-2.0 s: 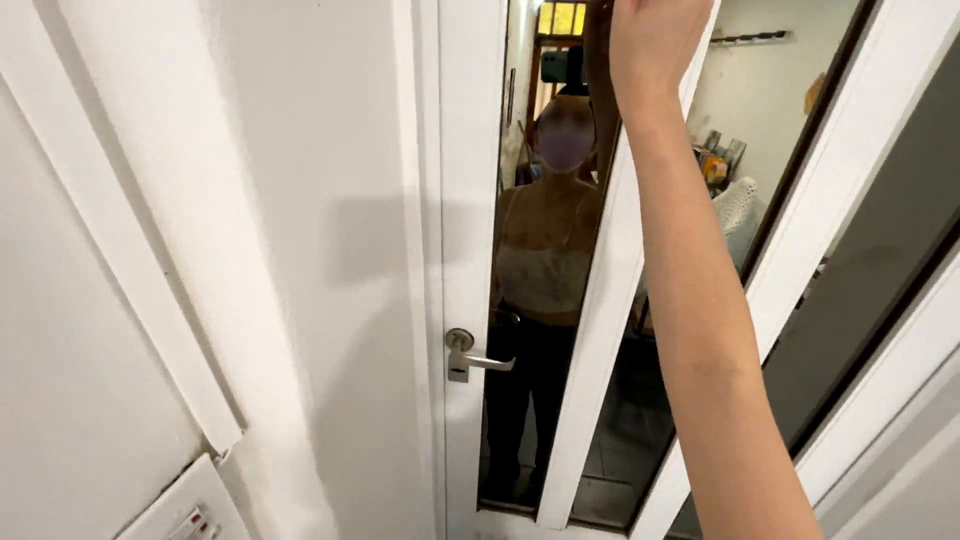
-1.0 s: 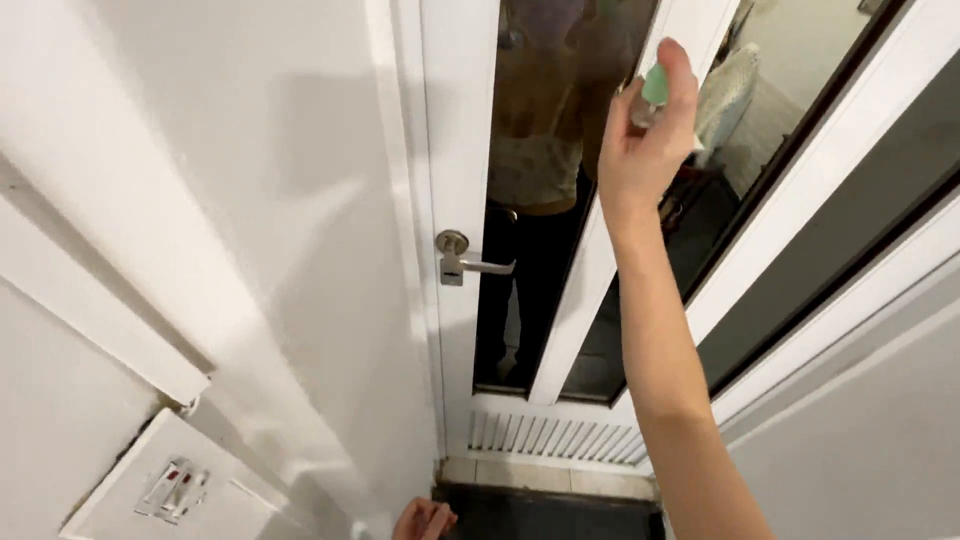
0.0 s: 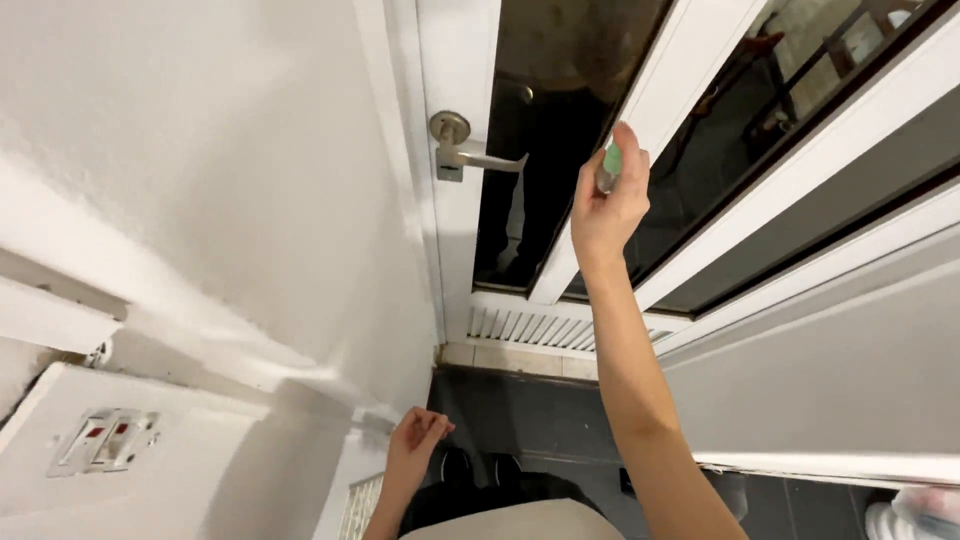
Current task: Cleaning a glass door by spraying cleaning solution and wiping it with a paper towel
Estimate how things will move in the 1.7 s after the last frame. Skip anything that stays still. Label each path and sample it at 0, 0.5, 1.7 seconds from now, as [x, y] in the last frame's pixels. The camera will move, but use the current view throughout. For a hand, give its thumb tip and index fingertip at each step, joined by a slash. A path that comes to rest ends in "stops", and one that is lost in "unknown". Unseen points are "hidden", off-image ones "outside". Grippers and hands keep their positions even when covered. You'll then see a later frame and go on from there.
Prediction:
small clear spray bottle with green top: [609, 170] [583, 223] [530, 282]
left hand: [442, 417]/[427, 434] [446, 426]/[429, 442] [435, 456]/[417, 474]
right hand: [603, 152]/[618, 131] [578, 210]/[593, 194] [529, 272]/[533, 260]

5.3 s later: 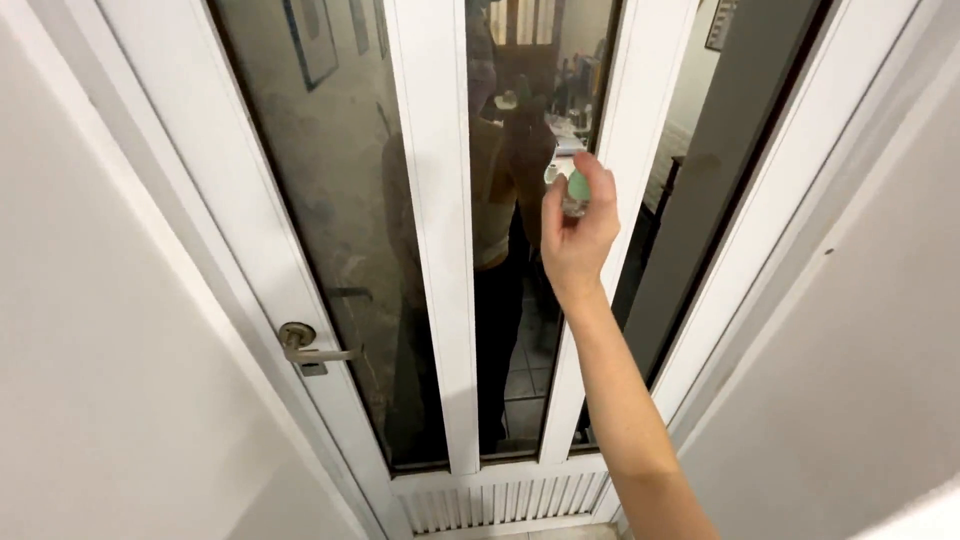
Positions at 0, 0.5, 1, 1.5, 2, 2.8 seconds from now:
small clear spray bottle with green top: [574, 195] [560, 289] [550, 364] [543, 417] [538, 458] [527, 479]
right hand: [562, 181]/[581, 157] [550, 273]/[567, 256] [542, 350]/[554, 342] [535, 404]/[545, 393] [529, 449]/[541, 434] [520, 470]/[532, 459]

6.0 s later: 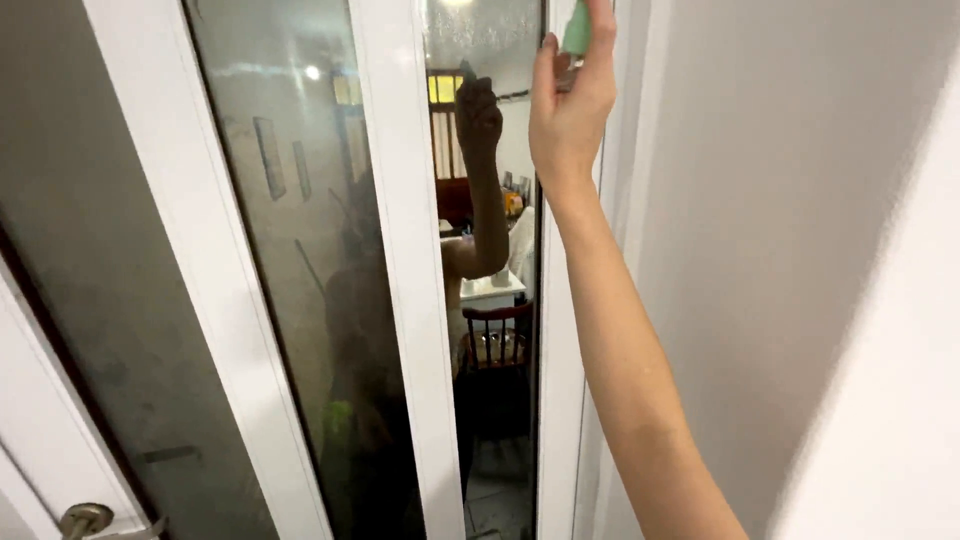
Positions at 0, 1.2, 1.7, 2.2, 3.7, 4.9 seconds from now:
small clear spray bottle with green top: [573, 45] [577, 343] [569, 423] [552, 462] outside outside
right hand: [555, 37]/outside [566, 330]/[580, 314] [558, 412]/[577, 394] [545, 447]/[558, 436] outside outside

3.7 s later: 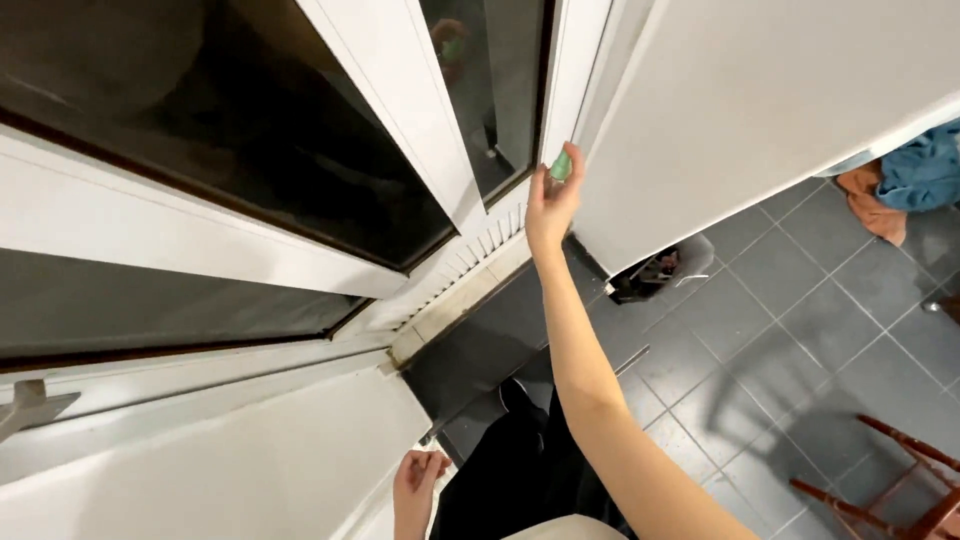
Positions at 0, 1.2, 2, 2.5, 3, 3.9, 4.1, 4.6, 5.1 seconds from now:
small clear spray bottle with green top: [558, 172] [539, 204] [705, 350] outside outside outside outside outside outside
left hand: [434, 452]/[429, 469] [450, 473]/[446, 488] [678, 302]/[695, 289] outside outside outside outside outside outside
right hand: [545, 170]/[562, 148] [528, 207]/[538, 186] [665, 344]/[760, 294] outside outside outside outside outside outside

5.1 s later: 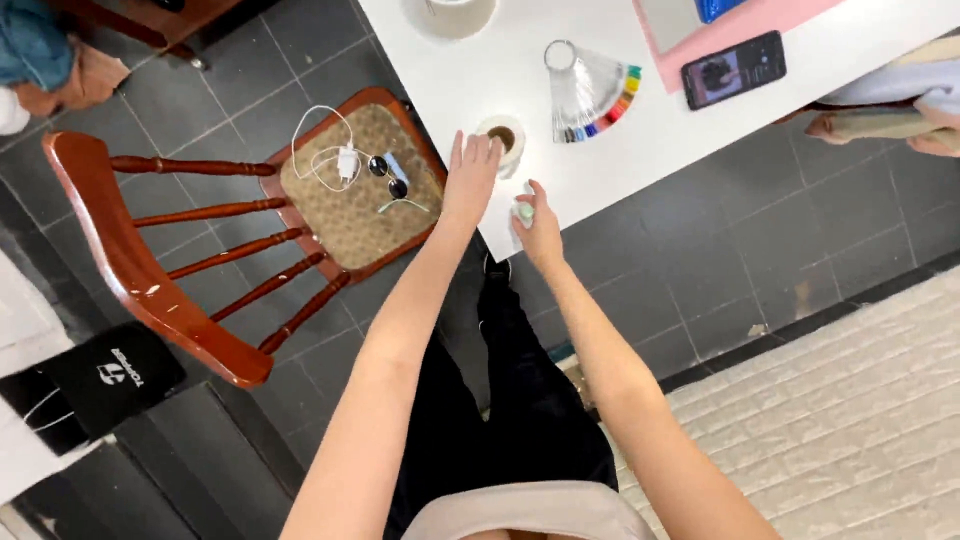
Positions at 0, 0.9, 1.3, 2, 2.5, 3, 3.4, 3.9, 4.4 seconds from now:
small clear spray bottle with green top: [523, 213] [539, 239] [539, 239] [539, 239] [539, 239] [539, 239] [539, 239] hidden hidden
white paper roll: [501, 145] [302, 334] [292, 452] [269, 373] [297, 318] [393, 323] [466, 168] [494, 195] hidden
length of white paper towel: hidden [378, 342] [255, 288] [426, 353] [345, 420] [602, 232] [623, 277] [542, 279] outside
left hand: [487, 162]/[495, 139] [296, 353]/[231, 291] [268, 465]/[233, 375] [139, 381]/[217, 297] [230, 312]/[318, 283] [414, 325]/[407, 273] [466, 186]/[475, 119] [522, 222]/[512, 177] outside
right hand: [514, 221]/[529, 179] [385, 366]/[371, 357] [266, 255]/[197, 248] [509, 342]/[486, 339] outside/[271, 403] [555, 280]/[558, 205] [617, 296]/[627, 273] [577, 277]/[570, 254] outside/[286, 535]

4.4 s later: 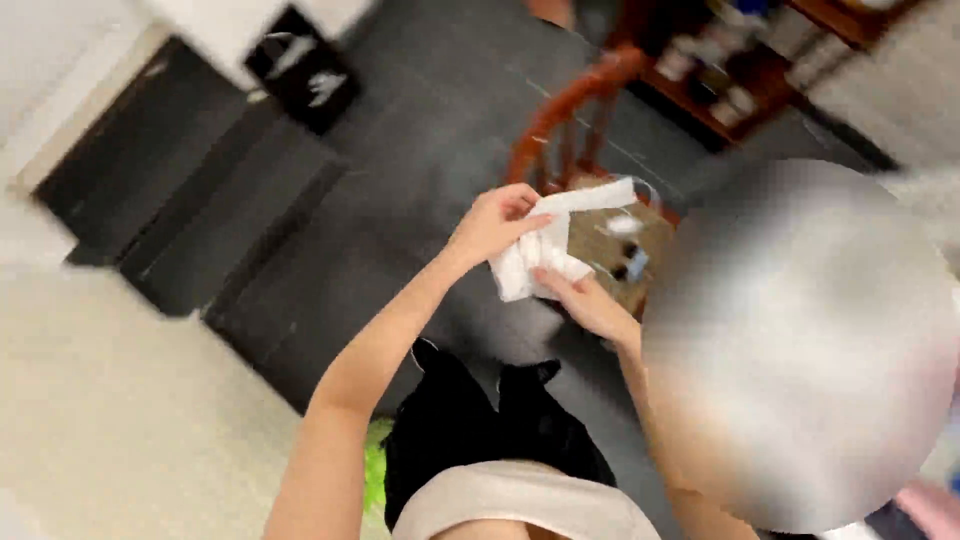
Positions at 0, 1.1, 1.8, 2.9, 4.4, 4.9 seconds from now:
length of white paper towel: [540, 251] outside outside outside hidden outside
left hand: [556, 224]/[545, 214] outside/[7, 163] outside outside outside unknown
right hand: [543, 278]/[531, 274] outside outside outside unknown

